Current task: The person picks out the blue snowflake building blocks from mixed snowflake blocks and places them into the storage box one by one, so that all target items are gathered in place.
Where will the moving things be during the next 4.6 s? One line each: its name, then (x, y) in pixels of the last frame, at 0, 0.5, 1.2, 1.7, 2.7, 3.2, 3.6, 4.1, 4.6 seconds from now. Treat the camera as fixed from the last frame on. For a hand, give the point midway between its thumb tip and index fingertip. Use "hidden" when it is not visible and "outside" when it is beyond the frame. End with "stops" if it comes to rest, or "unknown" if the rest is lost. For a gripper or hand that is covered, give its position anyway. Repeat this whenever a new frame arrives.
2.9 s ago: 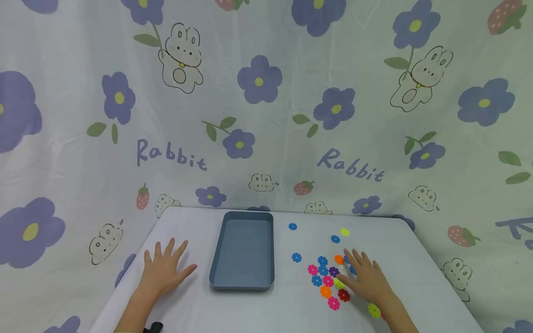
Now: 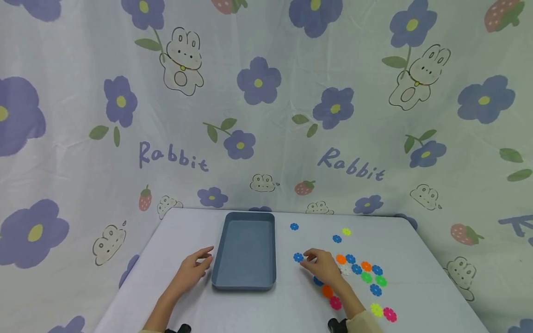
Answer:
blue snowflake block: (298, 257) (298, 257) (298, 257) (298, 257) (293, 251) (282, 236) (266, 227) (250, 223) (239, 224)
right hand: (297, 263) (296, 263) (294, 261) (293, 260) (290, 250) (278, 235) (262, 225) (246, 222) (235, 223)

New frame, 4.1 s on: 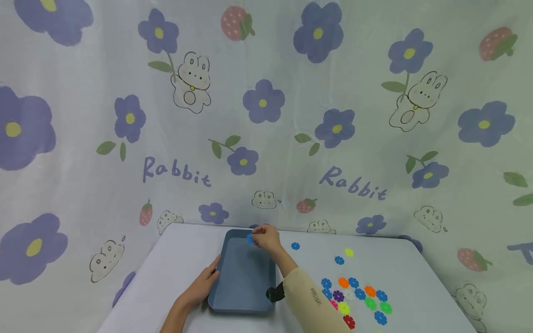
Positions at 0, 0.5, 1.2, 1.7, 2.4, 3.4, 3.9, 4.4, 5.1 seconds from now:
blue snowflake block: (251, 239) (240, 239) (234, 245) stops
right hand: (247, 238) (236, 238) (231, 246) (230, 249) (229, 248) (230, 247) (232, 245) (250, 235) (280, 236)

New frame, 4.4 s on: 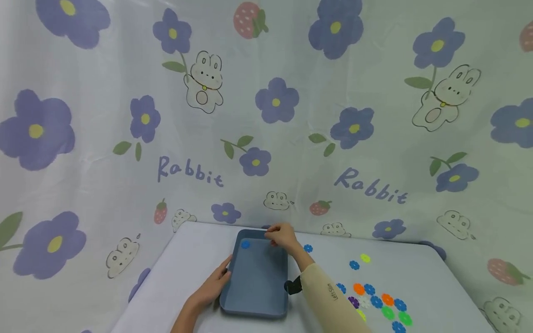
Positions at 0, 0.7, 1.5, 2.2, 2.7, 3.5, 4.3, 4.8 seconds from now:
blue snowflake block: (308, 248) (308, 248) (308, 248) (307, 249) (307, 248) (301, 242) (288, 237) (277, 240)
right hand: (261, 236) (292, 239) (307, 250) (306, 253) (306, 253) (299, 247) (286, 241) (275, 242)

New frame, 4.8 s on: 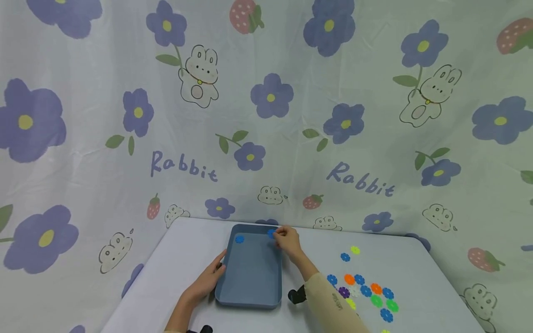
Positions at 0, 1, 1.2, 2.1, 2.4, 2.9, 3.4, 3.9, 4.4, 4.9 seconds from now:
blue snowflake block: (272, 233) (256, 240) (252, 243) (241, 248) stops
right hand: (269, 236) (252, 241) (249, 244) (238, 250) (236, 251) stops

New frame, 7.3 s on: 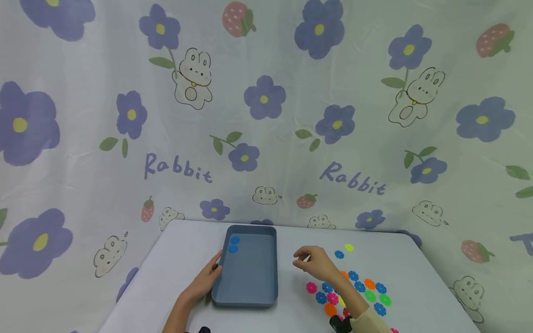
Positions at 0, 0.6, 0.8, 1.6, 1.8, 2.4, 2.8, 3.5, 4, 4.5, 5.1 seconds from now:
blue snowflake block: (321, 298) (321, 298) (321, 298) (321, 298) (321, 295) (320, 296) (310, 296) (287, 283) (272, 280) (261, 279) (253, 276)
right hand: (289, 264) (308, 284) (312, 289) (317, 302) (317, 302) (315, 302) (306, 296) (282, 284) (268, 281) (256, 277) (248, 275)

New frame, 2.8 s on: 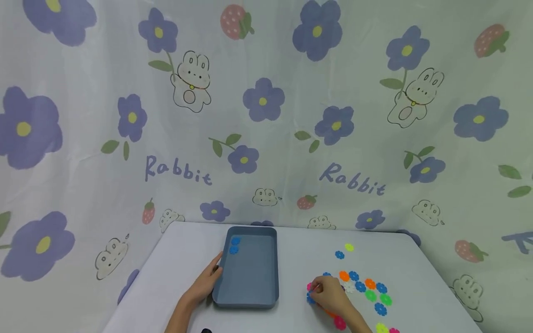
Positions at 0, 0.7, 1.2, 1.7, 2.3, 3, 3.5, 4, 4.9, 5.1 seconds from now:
blue snowflake block: (311, 298) (287, 285) (273, 283) (262, 282) (253, 279) (244, 274) (238, 273) (234, 271) (232, 263) (232, 262)
right hand: (307, 298) (283, 286) (268, 283) (257, 280) (248, 277) (238, 274) (233, 272) (229, 270) (228, 263) (229, 262)

